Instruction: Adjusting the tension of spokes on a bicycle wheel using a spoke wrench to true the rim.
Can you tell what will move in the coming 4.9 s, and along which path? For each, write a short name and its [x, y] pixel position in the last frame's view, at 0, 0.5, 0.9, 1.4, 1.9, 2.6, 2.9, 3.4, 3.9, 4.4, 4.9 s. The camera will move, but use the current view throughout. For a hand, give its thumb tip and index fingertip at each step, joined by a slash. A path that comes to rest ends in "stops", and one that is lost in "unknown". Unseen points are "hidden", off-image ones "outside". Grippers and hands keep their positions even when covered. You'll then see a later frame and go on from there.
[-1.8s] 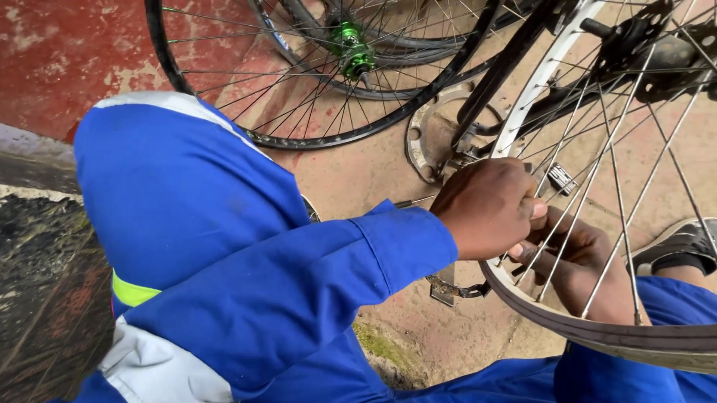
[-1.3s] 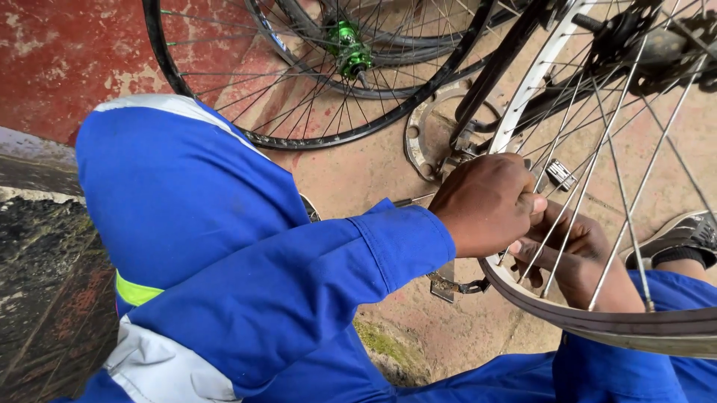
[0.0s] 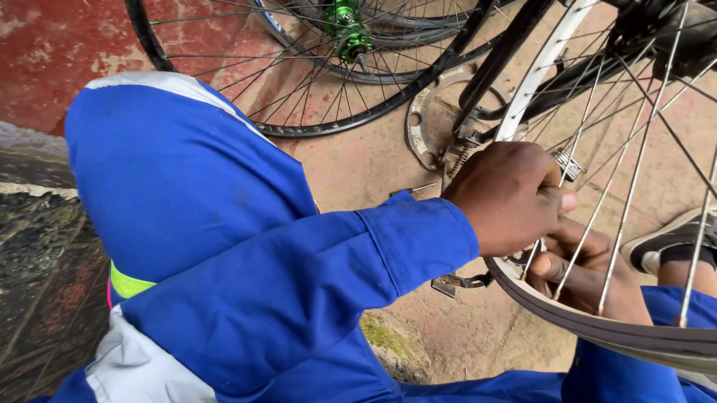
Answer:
silver-rimmed bicycle wheel: [627, 134] [631, 128] [629, 135] [640, 137] [642, 130] [648, 138] [647, 134] stops
small metal spoke wrench: [533, 249] [530, 250] [520, 255] [512, 241] [517, 240] [519, 237] [519, 236] hidden hidden hidden hidden
left hand: [566, 199]/[533, 211] [563, 198]/[529, 217] [562, 202]/[527, 221] [553, 195]/[528, 216] [558, 192]/[526, 219] [557, 198]/[541, 211] [565, 157]/[536, 177] [544, 222]/[548, 172] [547, 209]/[550, 175] [545, 208]/[547, 173] [551, 212]/[553, 178]
right hand: [542, 260]/[526, 225] [534, 264]/[517, 230] [532, 271]/[535, 237] [521, 249]/[519, 228] [533, 244]/[545, 206] [545, 233]/[545, 223] [541, 225]/[545, 210] [544, 235]/[546, 211] [539, 235]/[542, 215] [523, 237]/[532, 210] [537, 236]/[542, 212]

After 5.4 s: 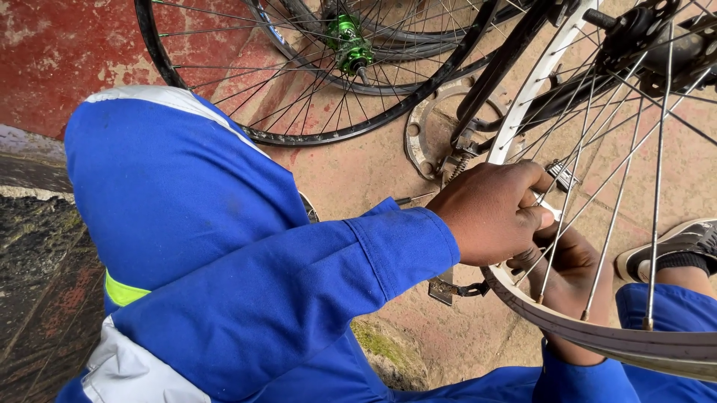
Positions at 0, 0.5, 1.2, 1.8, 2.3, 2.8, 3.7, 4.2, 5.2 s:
left hand: [539, 219]/[541, 186] [539, 216]/[540, 182] [556, 186]/[549, 202] [524, 193]/[526, 172] [534, 200]/[538, 183] [539, 203]/[541, 181] [536, 202]/[540, 184] [539, 202]/[540, 189] [548, 199]/[545, 194]
right hand: [516, 248]/[522, 226] [516, 253]/[519, 217] [522, 237]/[528, 226] [535, 252]/[546, 250] [551, 241]/[550, 229] [524, 246]/[533, 228] [527, 255]/[521, 231] [527, 253]/[519, 233] [519, 268]/[547, 223]

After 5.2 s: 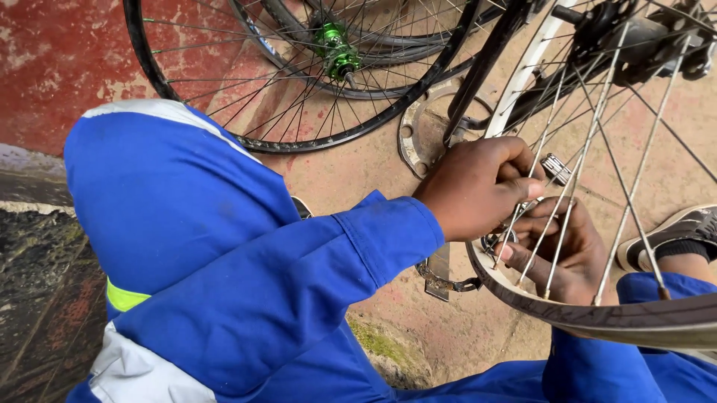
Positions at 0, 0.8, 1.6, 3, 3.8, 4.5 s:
silver-rimmed bicycle wheel: [607, 134] [610, 125] [610, 128] [633, 118] [674, 87] outside
left hand: [532, 187]/[529, 183] [527, 202]/[490, 226] [515, 212]/[481, 228] [516, 205]/[508, 217] [523, 216]/[518, 217] [640, 211]/[602, 229]
right hand: [511, 258]/[536, 211] [510, 246]/[517, 214] [506, 225]/[514, 213] [500, 217]/[509, 226] [536, 211]/[536, 209] [570, 235]/[570, 211]

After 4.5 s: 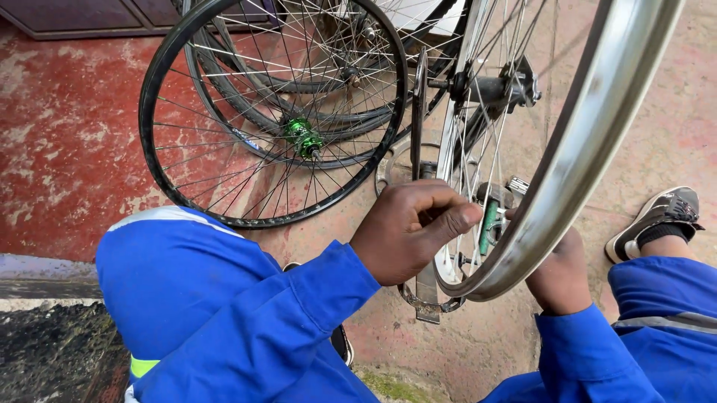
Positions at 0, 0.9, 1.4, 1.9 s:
silver-rimmed bicycle wheel: [515, 101] [514, 153] stops
left hand: [474, 206]/[473, 225] [401, 242]/[399, 243] [396, 239]/[393, 240] [391, 240]/[392, 245]
right hand: [517, 237]/[511, 217] [526, 246]/[517, 234] [487, 267]/[487, 267] [482, 259]/[480, 279]

